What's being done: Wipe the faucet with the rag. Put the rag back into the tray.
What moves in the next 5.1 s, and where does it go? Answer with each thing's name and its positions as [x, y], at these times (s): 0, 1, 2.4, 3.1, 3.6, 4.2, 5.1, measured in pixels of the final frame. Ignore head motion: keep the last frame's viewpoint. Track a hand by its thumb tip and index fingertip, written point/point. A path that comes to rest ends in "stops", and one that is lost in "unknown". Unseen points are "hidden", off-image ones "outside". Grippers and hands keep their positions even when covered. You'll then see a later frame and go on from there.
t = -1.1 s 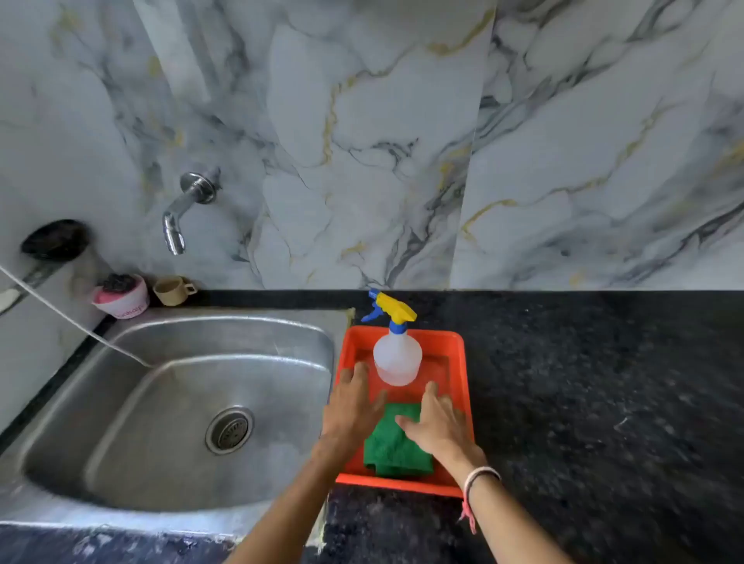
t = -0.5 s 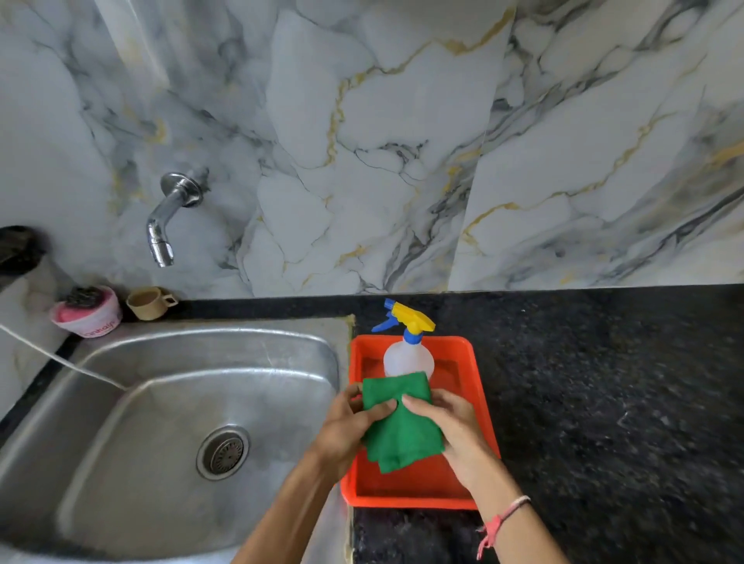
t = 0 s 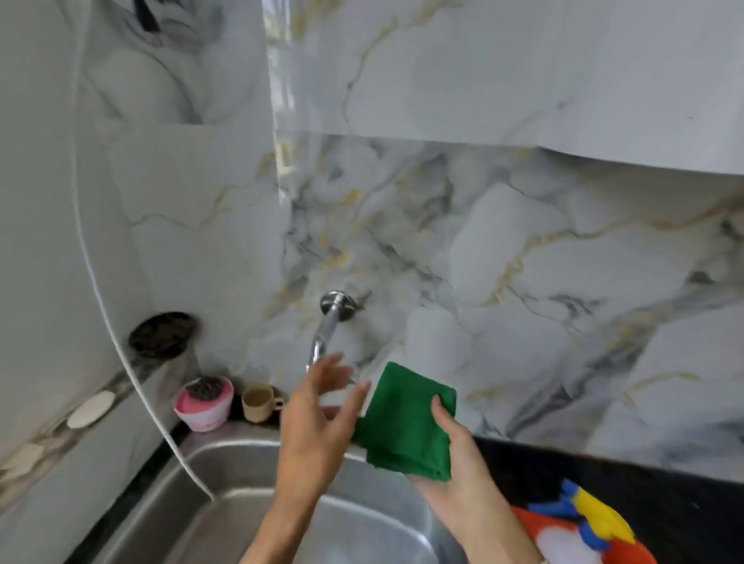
green rag: [406, 422] [351, 336] [309, 322] [354, 389] [316, 367] [327, 303] [379, 521]
left hand: [369, 377]/[349, 352] [317, 226]/[309, 188] [313, 227]/[306, 190] [315, 227]/[308, 189] [315, 229]/[308, 190] [315, 229]/[309, 190] [343, 356]/[340, 363]
right hand: [424, 399]/[396, 402] [354, 358]/[343, 330] [301, 324]/[310, 307] [366, 365]/[334, 362] [334, 332]/[296, 346] [313, 301]/[321, 292] [370, 481]/[368, 480]

